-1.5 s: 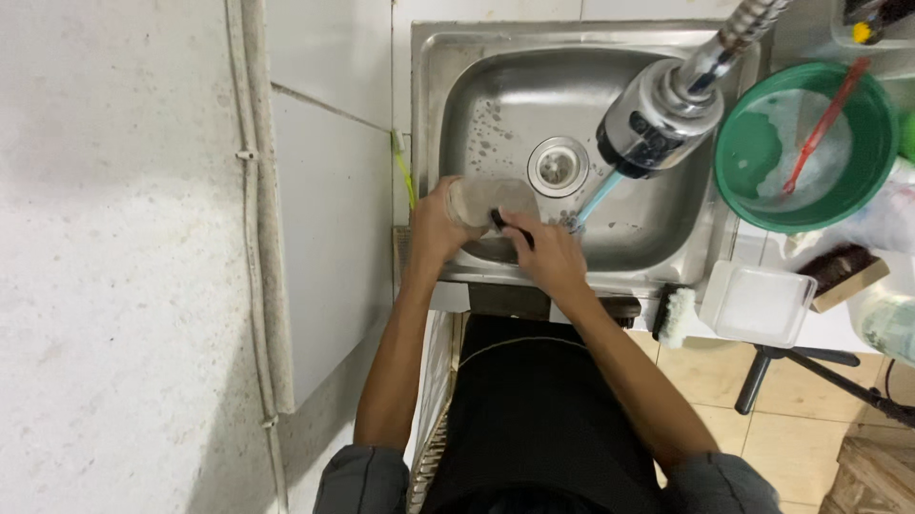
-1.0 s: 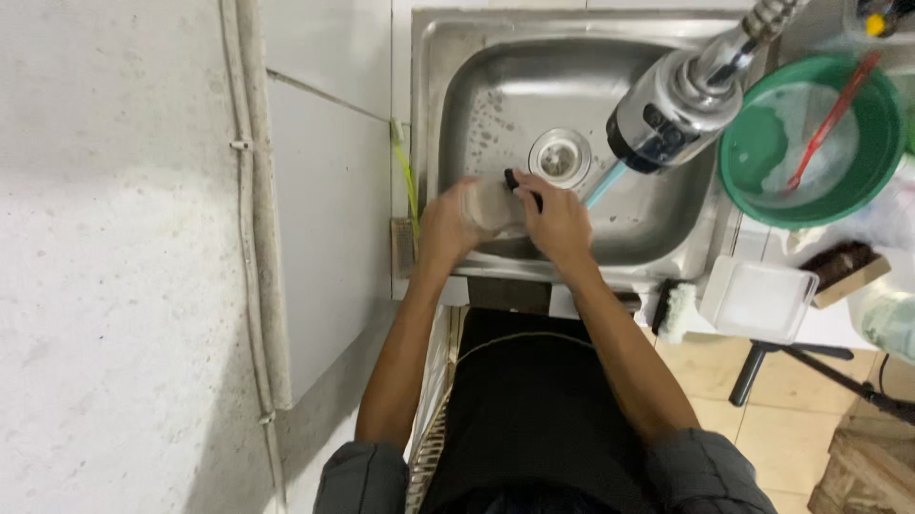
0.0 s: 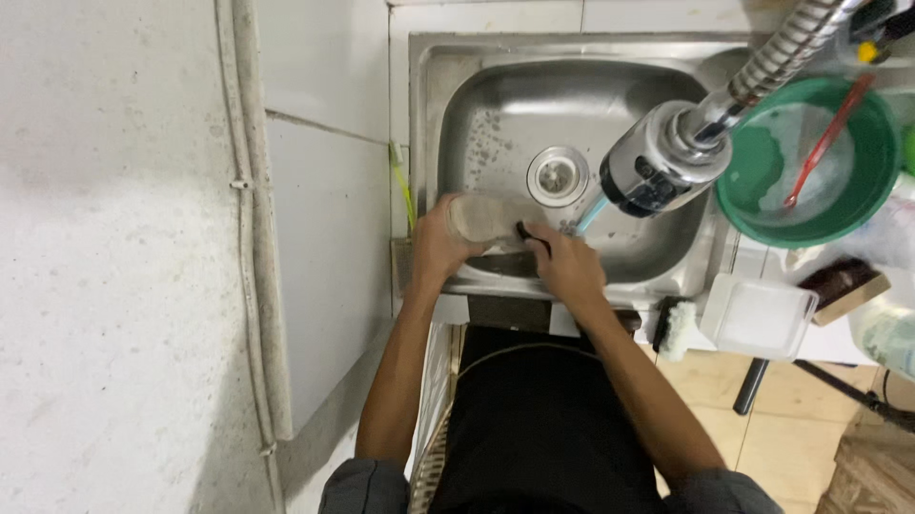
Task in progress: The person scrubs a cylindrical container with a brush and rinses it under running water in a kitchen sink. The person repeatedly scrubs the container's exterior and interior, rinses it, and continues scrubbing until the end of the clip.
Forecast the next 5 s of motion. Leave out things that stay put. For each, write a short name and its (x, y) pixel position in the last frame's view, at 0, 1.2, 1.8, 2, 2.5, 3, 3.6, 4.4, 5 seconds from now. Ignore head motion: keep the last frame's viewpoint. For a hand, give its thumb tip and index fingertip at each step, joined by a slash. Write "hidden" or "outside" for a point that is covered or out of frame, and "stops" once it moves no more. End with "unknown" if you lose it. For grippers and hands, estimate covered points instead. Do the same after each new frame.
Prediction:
beige shoe: (492, 221) (494, 222) (497, 224) (495, 222) (496, 220) (503, 228) (486, 235) (508, 239) (506, 230)
small black brush: (533, 237) (538, 191) (555, 215) (552, 234) (533, 230) (508, 255) (499, 232) (537, 208) (501, 242)
left hand: (491, 249)/(466, 200) (491, 249)/(467, 200) (489, 251)/(461, 203) (492, 245)/(457, 201) (497, 247)/(461, 204) (499, 247)/(471, 201) (506, 246)/(483, 205) (503, 262)/(487, 217) (504, 264)/(474, 219)
right hand: (530, 236)/(532, 232) (551, 205)/(547, 193) (562, 225)/(561, 222) (550, 245)/(549, 240) (534, 241)/(531, 234) (508, 254)/(506, 247) (501, 234)/(498, 223) (525, 218)/(522, 213) (516, 253)/(512, 239)

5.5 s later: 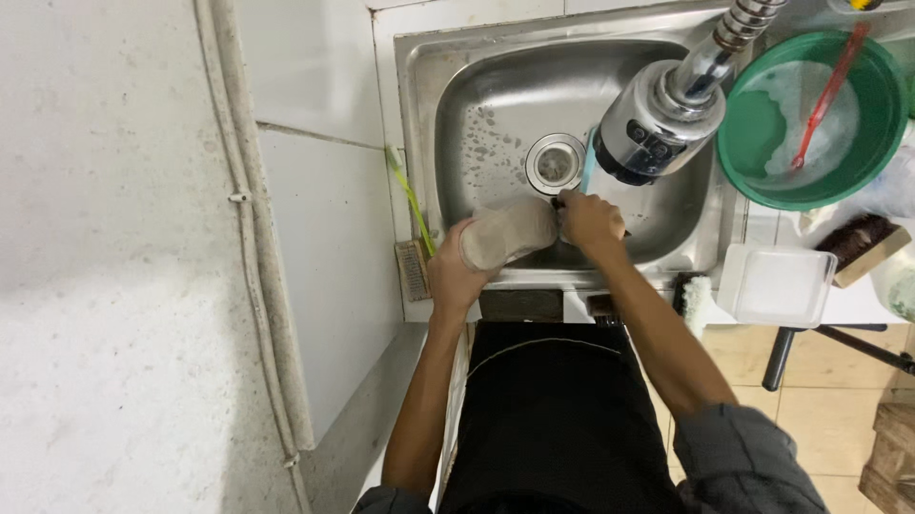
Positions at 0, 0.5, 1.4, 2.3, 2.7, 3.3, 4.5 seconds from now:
beige shoe: (508, 233) (493, 226) (490, 223) (492, 222) (496, 232) (491, 231) (516, 184)
small black brush: (560, 203) (499, 219) (549, 213) (552, 199) (532, 173) (510, 197) (628, 224)
left hand: (504, 264)/(473, 220) (497, 258)/(459, 219) (491, 255)/(453, 217) (490, 258)/(453, 218) (496, 262)/(470, 225) (496, 249)/(478, 211) (517, 226)/(516, 149)
right hand: (564, 214)/(557, 208) (516, 227)/(509, 218) (552, 235)/(547, 224) (553, 213)/(554, 206) (526, 187)/(525, 177) (519, 209)/(514, 198) (572, 110)/(566, 104)

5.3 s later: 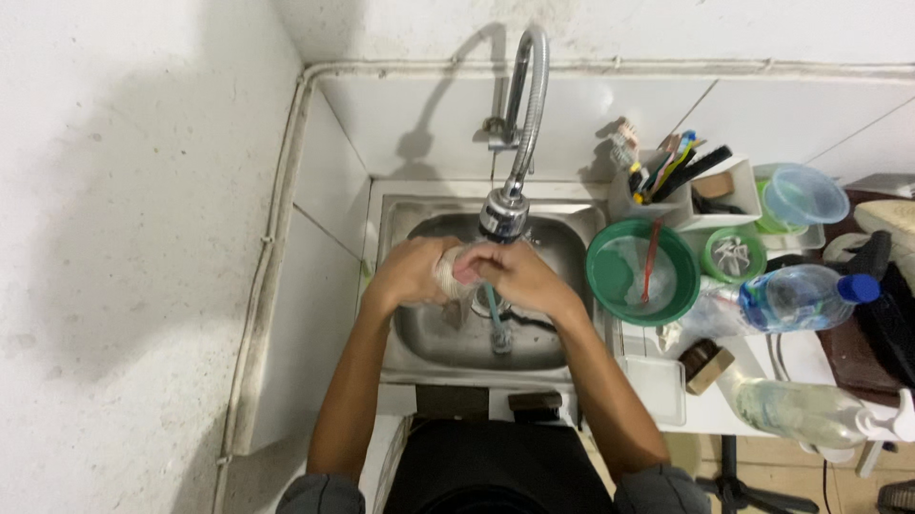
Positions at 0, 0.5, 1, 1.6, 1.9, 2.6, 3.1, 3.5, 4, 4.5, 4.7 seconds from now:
beige shoe: (455, 274) (448, 272) (442, 282) (419, 303) (406, 294) (399, 290) (408, 278) (422, 278) (503, 291) (555, 291) (559, 288)
light blue dish brush: (496, 317) (496, 317) (496, 317) (492, 286) (481, 295) (480, 291) (524, 281) (535, 224) (609, 263) (656, 333) (666, 329)
left hand: (446, 304)/(461, 251) (442, 301)/(458, 248) (434, 314)/(447, 260) (417, 337)/(419, 277) (407, 329)/(406, 267) (400, 324)/(399, 262) (410, 311)/(409, 251) (427, 314)/(428, 253) (502, 320)/(510, 270) (555, 317)/(563, 272) (561, 314)/(566, 269)
right hand: (481, 262)/(462, 267) (474, 264)/(452, 261) (469, 270)/(446, 270) (483, 340)/(480, 334) (462, 302)/(465, 293) (479, 252)/(466, 284) (505, 224)/(505, 228) (499, 188)/(529, 165) (593, 268)/(619, 260) (596, 278)/(619, 252) (600, 277)/(633, 258)

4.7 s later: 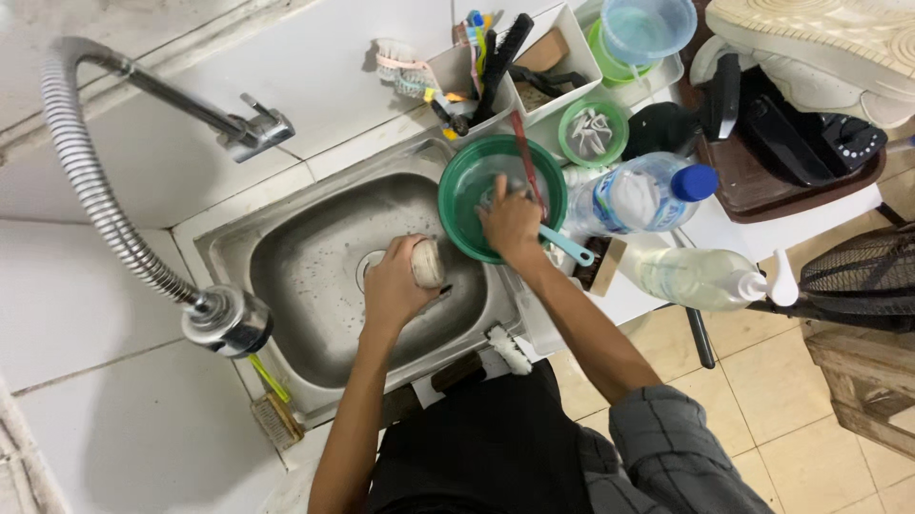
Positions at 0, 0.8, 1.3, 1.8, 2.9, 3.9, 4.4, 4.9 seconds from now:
beige shoe: (427, 263) (314, 364) (309, 369) (313, 368) (305, 362) (304, 362) (299, 359) (317, 367)
light blue dish brush: (558, 240) (368, 357) (349, 355) (360, 334) (375, 347) (344, 348) (345, 351) (344, 341)
left hand: (440, 290)/(426, 238) (338, 379)/(296, 358) (330, 384)/(291, 360) (328, 389)/(294, 357) (323, 377)/(286, 353) (326, 372)/(285, 353) (322, 372)/(284, 351) (336, 378)/(304, 349)
right hand: (477, 211)/(503, 172) (314, 362)/(313, 347) (320, 359)/(326, 340) (317, 341)/(320, 329) (330, 372)/(336, 355) (320, 361)/(335, 344) (319, 366)/(330, 345) (296, 367)/(302, 346)

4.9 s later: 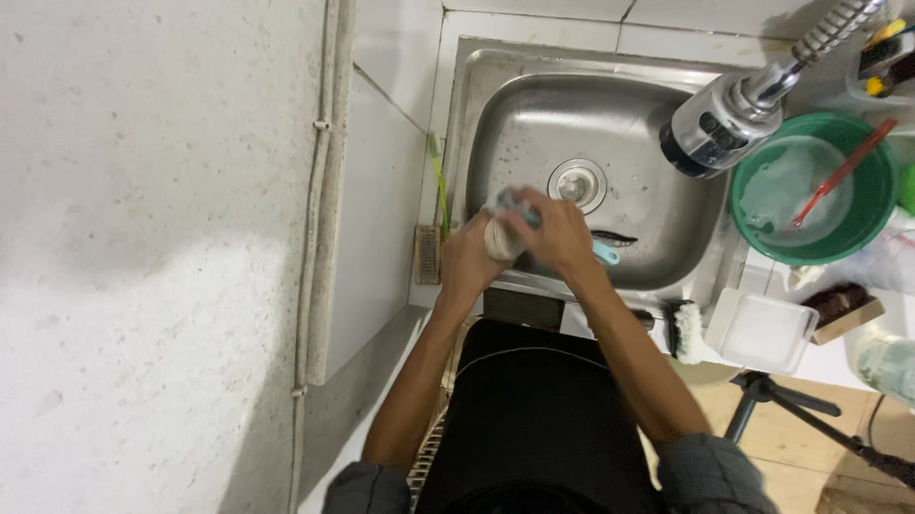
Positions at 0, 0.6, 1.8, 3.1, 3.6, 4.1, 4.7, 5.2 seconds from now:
beige shoe: (502, 236) (485, 247) (502, 240) (503, 232) (565, 216) (663, 200) (667, 194) (588, 233)
light blue dish brush: (555, 228) (519, 243) (563, 229) (574, 252) (601, 269) (706, 215) (775, 244) (666, 230)
left hand: (513, 257)/(500, 213) (506, 268)/(490, 225) (505, 269)/(492, 221) (513, 261)/(487, 216) (562, 268)/(540, 233) (646, 256)/(651, 127) (661, 238)/(663, 140) (594, 280)/(601, 179)
right hand: (498, 224)/(507, 209) (477, 217)/(489, 211) (500, 229)/(509, 219) (528, 229)/(546, 224) (602, 204)/(610, 202) (641, 263)/(715, 169) (724, 211)/(734, 187) (615, 237)/(623, 208)

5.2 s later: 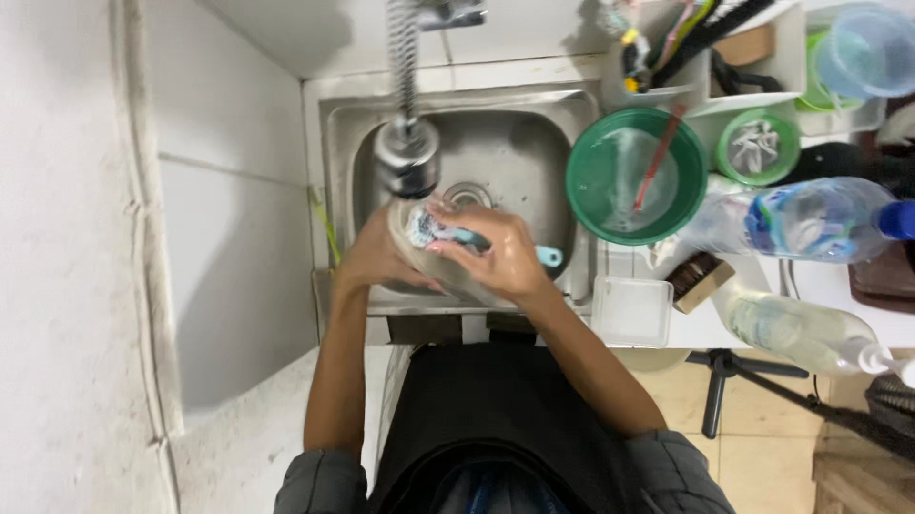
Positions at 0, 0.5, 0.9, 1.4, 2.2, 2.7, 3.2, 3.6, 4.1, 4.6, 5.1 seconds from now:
beige shoe: (429, 250) (382, 278) (389, 275) (393, 268) (399, 267) (397, 262) (398, 262) (378, 237) (382, 239) (379, 246) (387, 246)
light blue dish brush: (475, 237) (435, 282) (429, 274) (428, 267) (426, 240) (442, 248) (426, 228) (449, 237) (419, 247) (409, 249) (420, 222)
left hand: (443, 291)/(432, 201) (392, 311)/(376, 237) (396, 312)/(386, 233) (398, 303)/(397, 222) (395, 302)/(400, 216) (391, 300)/(400, 218) (391, 300)/(404, 219) (396, 272)/(372, 203) (408, 264)/(374, 215) (411, 266)/(376, 219) (412, 273)/(384, 221)
right hand: (433, 250)/(432, 224) (394, 297)/(392, 279) (401, 287)/(398, 268) (396, 279)/(392, 262) (386, 255)/(383, 241) (403, 265)/(398, 250) (381, 241)/(391, 237) (421, 250)/(417, 231) (405, 246)/(410, 234) (384, 246)/(399, 233) (395, 234)/(404, 225)

